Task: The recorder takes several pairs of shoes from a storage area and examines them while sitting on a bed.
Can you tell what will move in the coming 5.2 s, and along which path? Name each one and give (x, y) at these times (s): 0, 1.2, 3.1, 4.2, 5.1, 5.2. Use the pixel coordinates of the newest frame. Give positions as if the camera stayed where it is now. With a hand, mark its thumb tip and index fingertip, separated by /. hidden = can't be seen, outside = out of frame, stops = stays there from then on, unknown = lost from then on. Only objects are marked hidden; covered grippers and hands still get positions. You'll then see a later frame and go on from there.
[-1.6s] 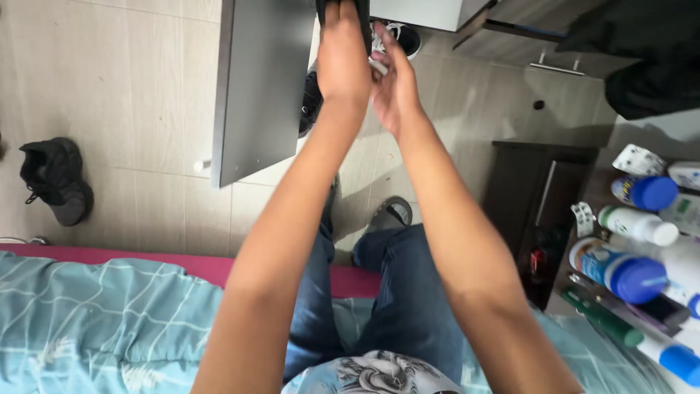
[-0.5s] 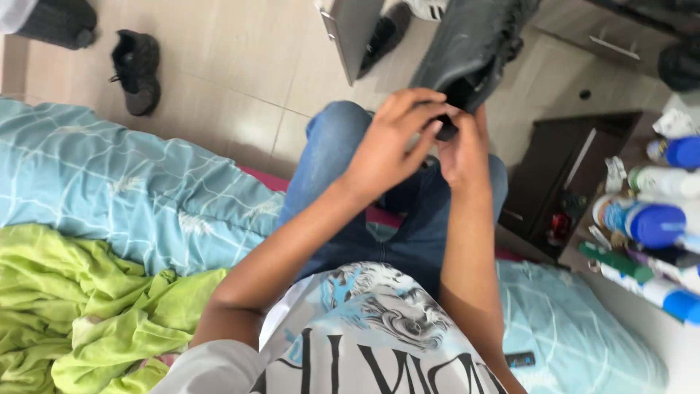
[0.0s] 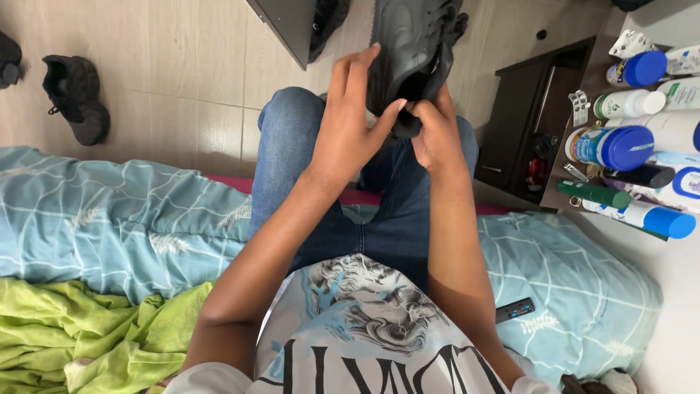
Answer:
black lace-up shoe: (416, 53) outside hidden hidden hidden hidden
left hand: (399, 103)/(375, 47) (413, 7)/outside unknown
right hand: (415, 104)/(420, 63) outside (404, 5)/(405, 5) (461, 52)/(461, 30) unknown

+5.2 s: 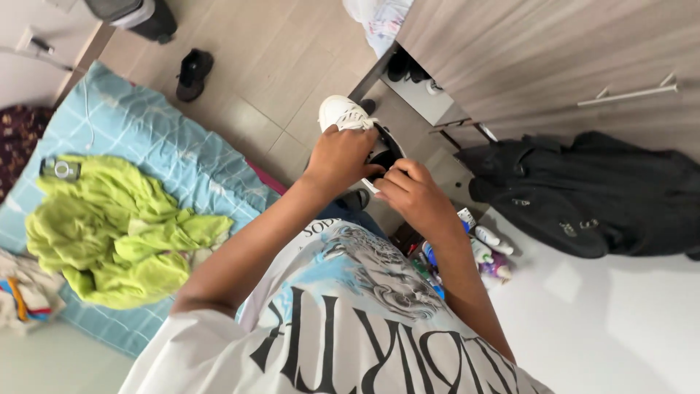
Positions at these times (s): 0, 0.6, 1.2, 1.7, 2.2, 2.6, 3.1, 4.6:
white sneaker with black stripes: (359, 134) (319, 127) (207, 86) (171, 81) (217, 66) (252, 38) (234, 37) (166, 32)
left hand: (379, 167)/(369, 147) (331, 147)/(328, 140) (224, 112)/(220, 85) (190, 107)/(183, 93) (220, 91)/(214, 73) (252, 86)/(242, 62) (249, 86)/(232, 52) (132, 92)/(170, 77)
right hand: (381, 199)/(378, 186) (352, 207)/(353, 192) (276, 156)/(264, 152) (227, 114)/(218, 91) (252, 79)/(239, 57) (287, 62)/(270, 37) (278, 67)/(280, 36) (212, 18)/(201, 13)

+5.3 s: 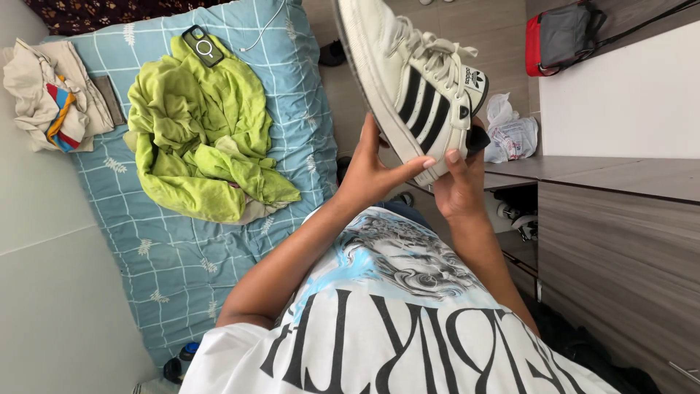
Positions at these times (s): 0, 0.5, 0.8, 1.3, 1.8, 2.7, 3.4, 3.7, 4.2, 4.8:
white sneaker with black stripes: (419, 93) (422, 110) (421, 99) (402, 85) (420, 55) outside outside outside outside outside
left hand: (429, 163)/(397, 109) (419, 178)/(416, 147) (407, 157)/(403, 136) (340, 115)/(326, 98) (415, 84)/(402, 75) outside outside outside outside outside
right hand: (453, 153)/(464, 112) (471, 168)/(490, 133) (457, 157)/(493, 131) (420, 141)/(457, 115) (422, 131)/(459, 103) outside outside outside outside outside

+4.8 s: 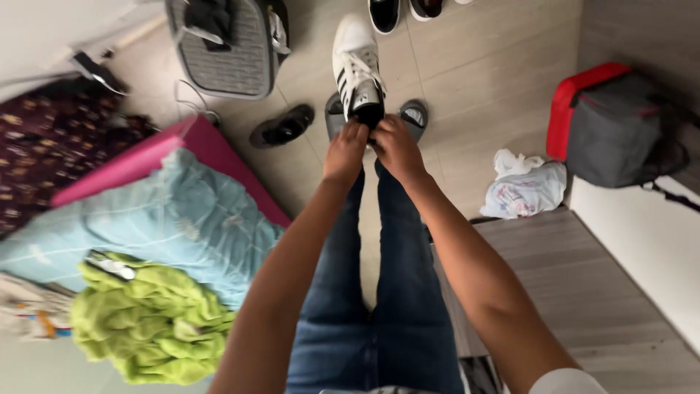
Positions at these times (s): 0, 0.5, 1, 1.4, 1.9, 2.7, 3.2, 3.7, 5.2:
white sneaker with black stripes: (359, 79) (347, 38) (348, 23) (347, 20) (347, 11) (358, 7) stops
left hand: (358, 138)/(363, 128) (351, 97)/(353, 92) (350, 70)/(352, 64) (348, 61)/(351, 55) (351, 55)/(352, 50) (351, 83)/(353, 62) (349, 140)/(351, 128) (364, 226)/(373, 216) (299, 269)/(291, 256)
right hand: (372, 144)/(370, 134) (364, 98)/(362, 93) (368, 70)/(364, 69) (361, 62)/(359, 60) (358, 60)/(358, 50) (370, 95)/(361, 63) (401, 141)/(399, 123) (454, 180)/(455, 166) (471, 201)/(467, 195)

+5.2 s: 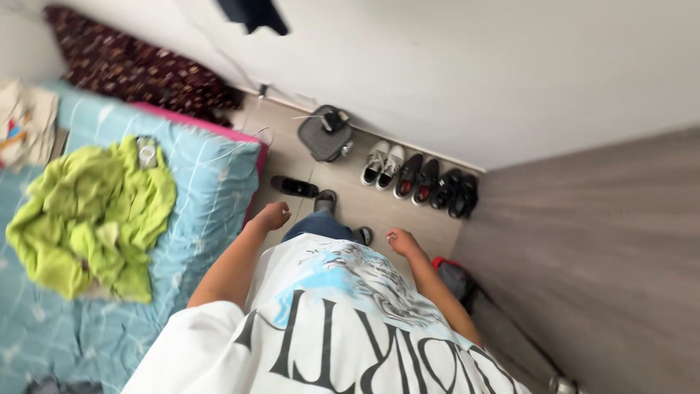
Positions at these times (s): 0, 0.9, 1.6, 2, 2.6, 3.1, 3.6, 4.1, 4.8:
left hand: (290, 215)/(287, 211) (284, 203)/(282, 204) (286, 251)/(288, 256) (319, 278)/(322, 283) (325, 309)/(330, 310) (340, 335)/(344, 338) (304, 328)/(307, 329) (290, 337)/(296, 338) (264, 358)/(266, 349)
right hand: (387, 239)/(386, 238) (358, 194)/(356, 195) (360, 170)/(359, 174) (363, 185)/(365, 185) (332, 211)/(335, 210) (305, 246)/(308, 247) (257, 262)/(260, 265) (216, 254)/(221, 255) (166, 296)/(173, 296)

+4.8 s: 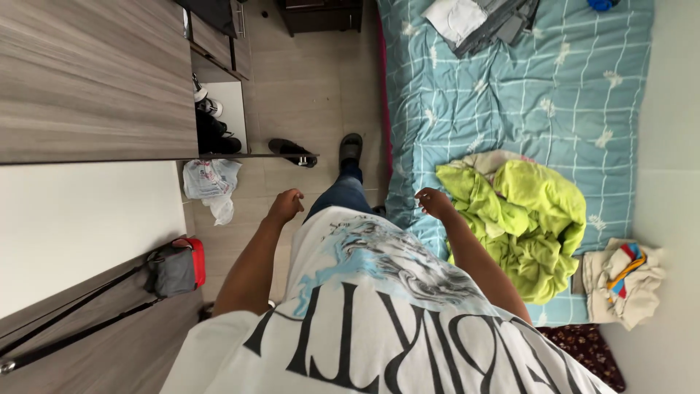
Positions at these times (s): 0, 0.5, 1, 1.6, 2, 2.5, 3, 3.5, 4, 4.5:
left hand: (297, 193)/(302, 197) (317, 148)/(316, 149) (303, 142)/(303, 146) (311, 116)/(313, 123) (313, 37)/(304, 30) (241, 44)/(249, 14) (322, 59)/(302, 53) (333, 106)/(337, 113) (346, 65)/(353, 72) (352, 81)/(354, 89)
right hand: (421, 198)/(416, 197) (421, 164)/(417, 164) (395, 85)/(390, 87) (382, 30)/(393, 45) (293, 20)/(285, 33) (273, 17)/(269, 35) (293, 43)/(293, 54) (300, 47)/(304, 61) (306, 4)/(312, 17) (327, 58)/(332, 64)

